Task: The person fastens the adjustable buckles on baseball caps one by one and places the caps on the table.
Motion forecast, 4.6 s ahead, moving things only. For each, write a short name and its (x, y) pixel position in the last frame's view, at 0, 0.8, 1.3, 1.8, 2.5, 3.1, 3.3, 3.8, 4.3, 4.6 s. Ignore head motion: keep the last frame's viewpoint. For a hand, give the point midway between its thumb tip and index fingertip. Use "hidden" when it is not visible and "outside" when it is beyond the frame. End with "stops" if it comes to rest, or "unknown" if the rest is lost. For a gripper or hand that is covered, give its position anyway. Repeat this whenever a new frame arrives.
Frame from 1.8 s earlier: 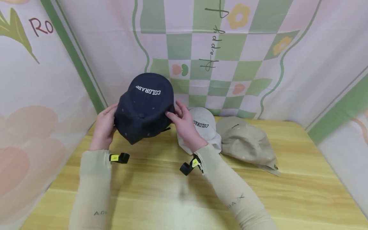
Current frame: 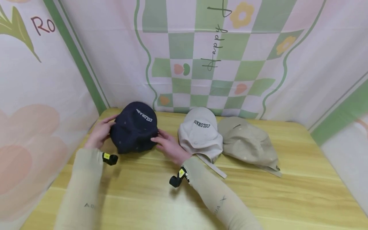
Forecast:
navy Colorado baseball cap: (135, 128) (127, 130) (127, 134) stops
left hand: (124, 118) (114, 125) (115, 127) unknown
right hand: (161, 133) (155, 135) (155, 136) (154, 135) (168, 116) (187, 106) (194, 105) (209, 108) (221, 115) (225, 119)

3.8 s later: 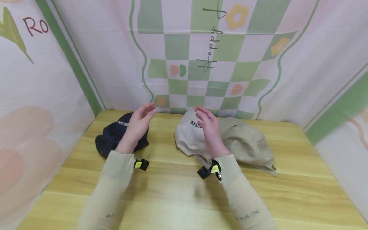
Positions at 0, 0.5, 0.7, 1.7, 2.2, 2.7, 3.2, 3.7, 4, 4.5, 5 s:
off-white Colorado baseball cap: (193, 134) (193, 134) (193, 134) (195, 135) (193, 134) (192, 133) (192, 131) (191, 131) (190, 132) (190, 130) (191, 125)
left hand: (163, 106) (179, 122) (181, 126) (186, 134) (187, 132) (184, 128) (184, 124) (184, 121) (184, 122) (179, 121) (174, 116)
right hand: (205, 109) (218, 116) (222, 120) (220, 126) (219, 125) (217, 125) (218, 126) (215, 128) (215, 126) (218, 124) (219, 122)

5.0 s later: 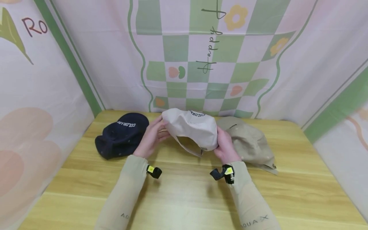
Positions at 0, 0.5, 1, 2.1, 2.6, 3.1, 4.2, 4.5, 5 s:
off-white Colorado baseball cap: (191, 128) (191, 128) (189, 124) (188, 112) (189, 110) stops
left hand: (174, 118) (177, 122) (177, 121) (175, 119) (176, 117) (176, 117) (184, 120) stops
right hand: (219, 124) (219, 124) (218, 124) (210, 122) (212, 122) (216, 122) (207, 127) stops

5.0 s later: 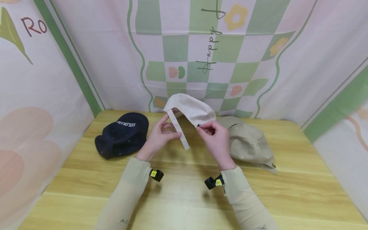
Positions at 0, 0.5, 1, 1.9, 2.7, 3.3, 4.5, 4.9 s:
off-white Colorado baseball cap: (190, 110) (190, 110) (188, 109) (184, 113) (182, 112) stops
left hand: (185, 122) (186, 122) (188, 124) (183, 129) (185, 127) (189, 129) (191, 127) (194, 126)

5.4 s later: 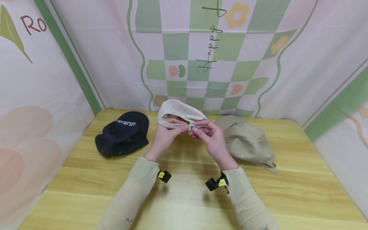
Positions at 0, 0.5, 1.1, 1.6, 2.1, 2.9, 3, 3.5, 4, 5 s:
left hand: (195, 125) (195, 126) (193, 125) (194, 126) (194, 126) (195, 127) (195, 127) (195, 126) (195, 126) (172, 113)

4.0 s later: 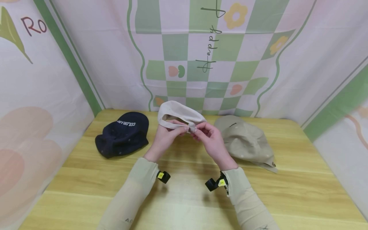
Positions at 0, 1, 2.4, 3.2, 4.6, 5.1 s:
left hand: (195, 126) (171, 114) (174, 113) (175, 115) (182, 116) (179, 116)
right hand: (201, 129) (203, 130) (214, 128) (216, 128) (202, 132) (199, 136)

